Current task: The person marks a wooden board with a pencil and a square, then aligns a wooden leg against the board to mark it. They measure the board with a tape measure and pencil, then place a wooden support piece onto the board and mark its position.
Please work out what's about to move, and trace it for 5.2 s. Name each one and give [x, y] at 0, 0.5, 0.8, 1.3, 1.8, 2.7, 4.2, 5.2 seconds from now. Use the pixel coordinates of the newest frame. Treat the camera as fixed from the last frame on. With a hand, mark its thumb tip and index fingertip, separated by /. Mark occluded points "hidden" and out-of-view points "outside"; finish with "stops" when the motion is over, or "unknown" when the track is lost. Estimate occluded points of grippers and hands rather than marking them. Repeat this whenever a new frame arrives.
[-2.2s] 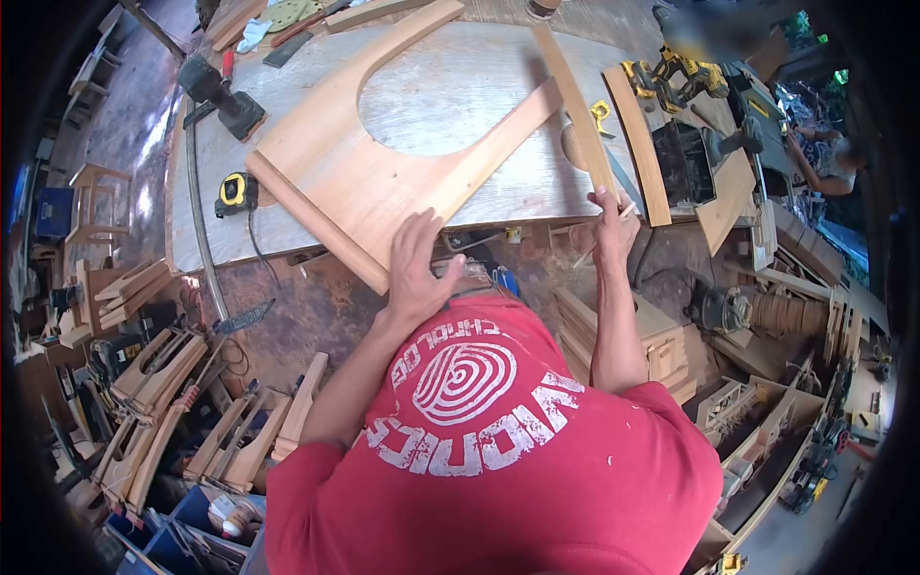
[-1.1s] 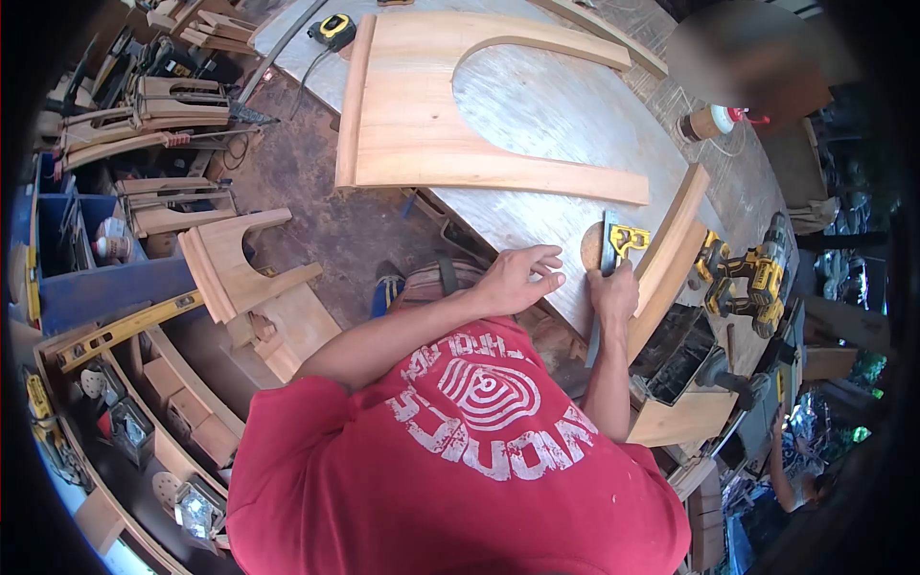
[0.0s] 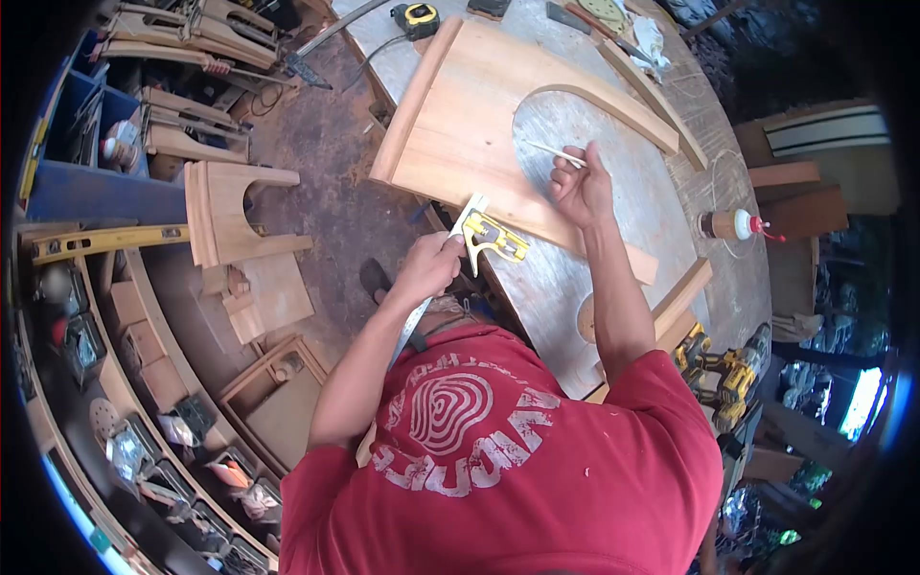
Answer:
curved wooden leg: [673, 305] [673, 305] [673, 305] [673, 305] [673, 305] [658, 320] [514, 193] [506, 196]
yellow combination square: [471, 241] [498, 244] [496, 244] [492, 246] [512, 256] [595, 300] [577, 287] [577, 287]
pale wooden pencil: [553, 152] [542, 160] [535, 148] [525, 153] [610, 147] [670, 317] [525, 178] [513, 196]
left hand: [460, 236]/[463, 256] [476, 244]/[482, 265] [474, 242]/[481, 262] [475, 243]/[481, 259] [500, 255]/[490, 274] [574, 300]/[583, 290] [395, 189]/[400, 157] [393, 188]/[399, 154]
right hand: [591, 142]/[568, 153] [517, 160]/[528, 155] [514, 161]/[515, 159] [503, 180]/[504, 181] [595, 146]/[586, 146] [643, 325]/[666, 334] [547, 210]/[540, 179] [537, 209]/[538, 187]

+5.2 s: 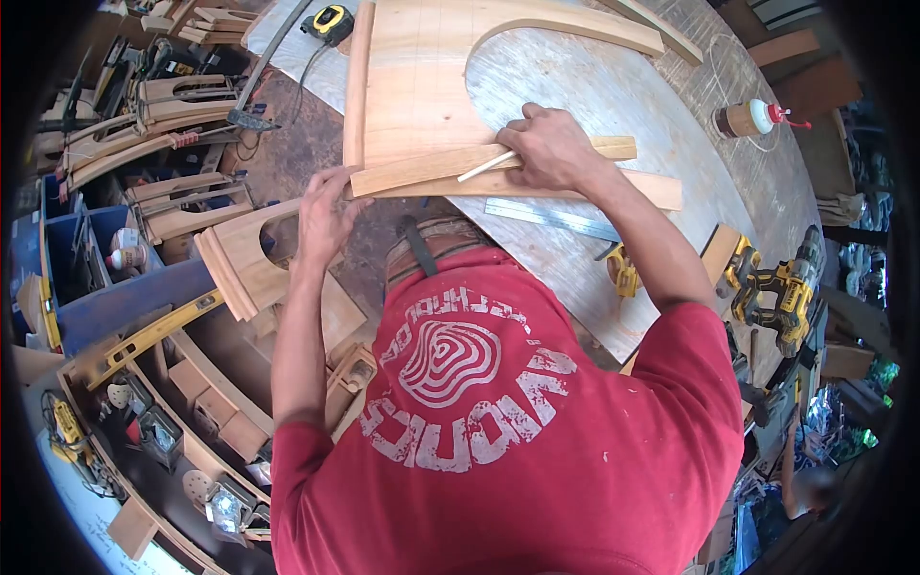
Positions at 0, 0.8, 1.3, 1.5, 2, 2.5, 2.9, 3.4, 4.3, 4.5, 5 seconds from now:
curved wooden leg: [492, 158] [477, 159] [476, 161] [478, 162] [479, 160] [482, 159] [482, 160] [478, 160] [464, 161] [470, 162] [481, 159]
left hand: [365, 202]/[356, 168] [360, 205]/[341, 186] [360, 203]/[338, 182] [357, 203]/[339, 181] [357, 202]/[344, 182] [356, 201]/[344, 184] [356, 202]/[345, 185] [356, 201]/[343, 183] [352, 165]/[340, 140] [442, 147]/[418, 104] [453, 161]/[436, 123]
right hand: [519, 169]/[512, 145] [514, 170]/[506, 146] [512, 171]/[509, 147] [513, 170]/[510, 146] [513, 171]/[507, 147] [512, 170]/[506, 147] [511, 170]/[508, 147] [511, 171]/[507, 147] [508, 170]/[508, 147] [508, 170]/[508, 147] [501, 167]/[492, 138]

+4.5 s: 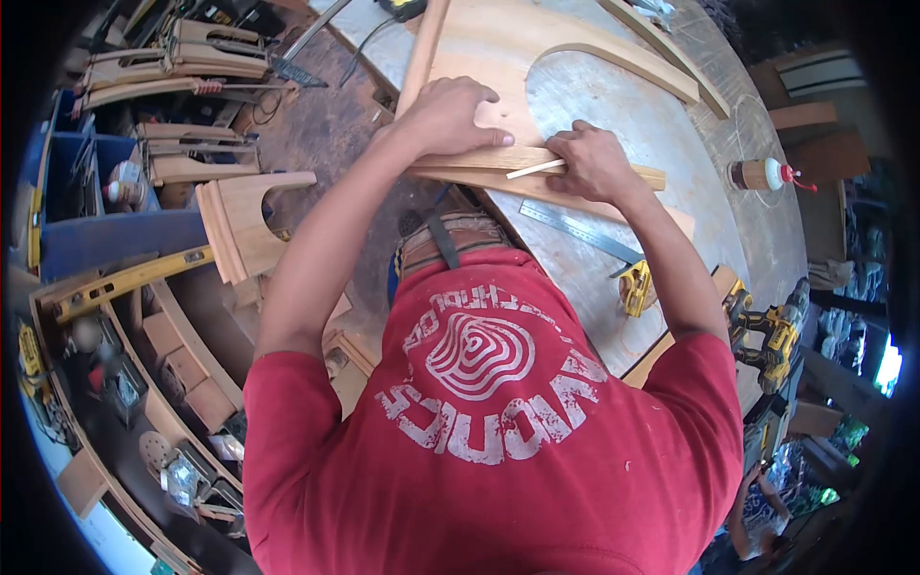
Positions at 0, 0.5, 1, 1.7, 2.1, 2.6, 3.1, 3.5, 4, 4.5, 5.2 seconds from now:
pale wooden pencil: [538, 168] [543, 163] [541, 220] [453, 214] [453, 209] [583, 209] [564, 214] [434, 218] [444, 205] [459, 199] [708, 202]
left hand: [507, 140]/[488, 96] [511, 156]/[497, 118] [511, 158]/[495, 137] [511, 159]/[493, 142] [511, 156]/[500, 143] [509, 157]/[511, 145] [509, 157]/[509, 144] [509, 156]/[506, 139] [508, 159]/[500, 135] [505, 154]/[501, 117] [503, 152]/[505, 73]
right hand: [556, 177]/[560, 156] [554, 172]/[551, 144] [500, 207]/[506, 214] [441, 212]/[433, 197] [439, 202]/[432, 190] [562, 194]/[561, 192] [554, 198]/[563, 194] [425, 206]/[434, 193] [432, 195]/[434, 187] [447, 191]/[445, 184] [682, 180]/[673, 182]

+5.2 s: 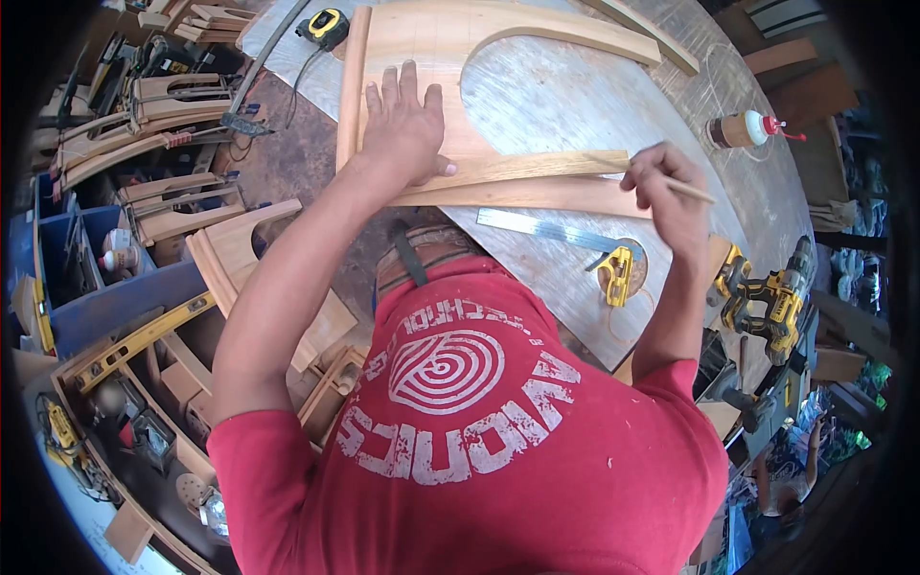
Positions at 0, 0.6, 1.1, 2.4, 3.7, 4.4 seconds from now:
curved wooden leg: [492, 170] [474, 167] [493, 167] [501, 173] outside outside
pale wooden pencil: [673, 184] [437, 106] [390, 126] [525, 78] [625, 91] outside
left hand: [444, 168]/[429, 85] [429, 169]/[370, 89] [431, 185]/[328, 130] [431, 184]/[346, 135] [328, 236]/[302, 211] [407, 42]/[396, 6]
right hand: [637, 164]/[629, 166] [431, 110]/[421, 120] [389, 134]/[376, 146] [527, 86]/[533, 94] [581, 26]/[597, 30] outside

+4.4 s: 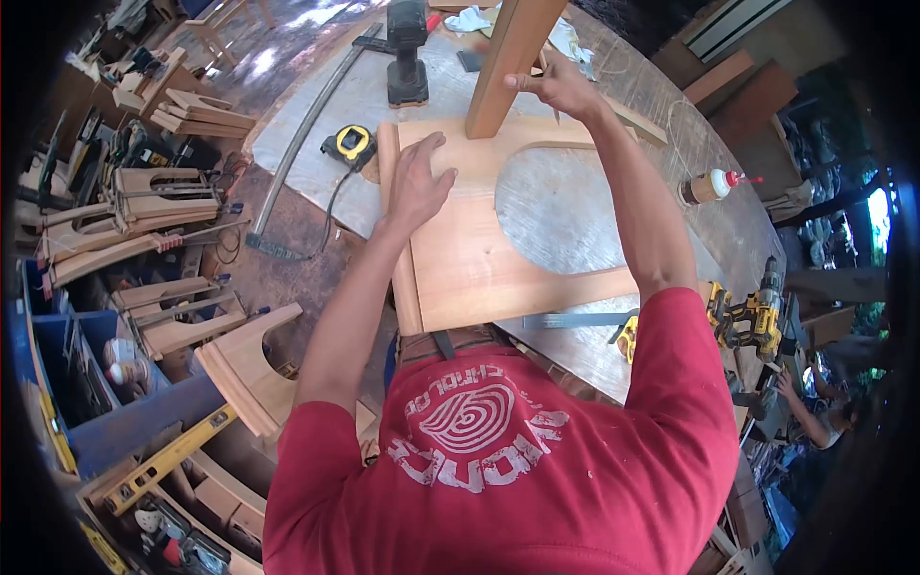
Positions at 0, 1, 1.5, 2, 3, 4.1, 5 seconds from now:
curved wooden leg: [515, 43] [463, 17] [419, 8] [422, 1] [593, 53] [537, 77] [518, 53]
pale wooden pencil: [551, 93] [599, 180] [560, 202] [560, 202] [541, 223] [530, 223] [495, 163]
left hand: [452, 172]/[439, 134] [482, 131]/[470, 110] [487, 130]/[474, 120] [483, 132]/[469, 121] [471, 133]/[471, 96] [473, 131]/[472, 110] [480, 123]/[479, 99]
right hand: [503, 79]/[504, 60] [594, 156]/[574, 151] [588, 179]/[574, 172] [585, 179]/[571, 171] [583, 235]/[549, 207] [578, 240]/[544, 214] [498, 157]/[495, 160]

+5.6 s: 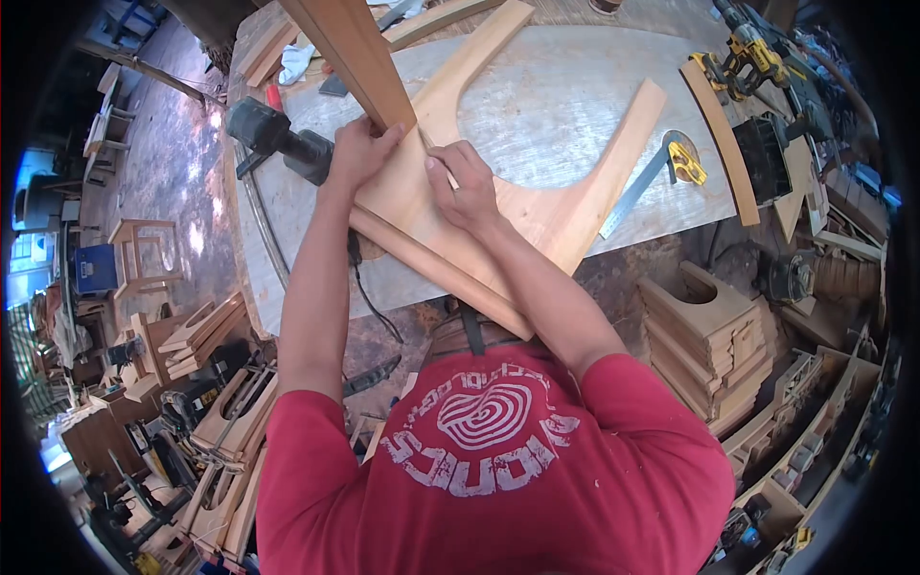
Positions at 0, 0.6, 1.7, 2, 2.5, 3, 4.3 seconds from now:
U-shaped wooden board: [467, 208] [467, 208] [467, 208] [467, 208] [467, 208] [467, 208] [489, 206]
curved wooden leg: [349, 43] [348, 38] [355, 39] [350, 33] [352, 14] [630, 123] [712, 135]
pale wooden pencil: [440, 161] [429, 165] [412, 193] [403, 205] [587, 297] [708, 228] [697, 164]
left hand: [402, 127]/[384, 122] [402, 128]/[383, 125] [403, 129]/[384, 122] [403, 126]/[384, 124] [415, 82]/[393, 79] [703, 219]/[684, 189] [497, 291]/[481, 294]
right hand: [432, 161]/[431, 153] [421, 166]/[423, 154] [405, 191]/[406, 182] [398, 197]/[405, 192] [566, 278]/[566, 263] [674, 251]/[682, 207] [689, 187]/[688, 175]

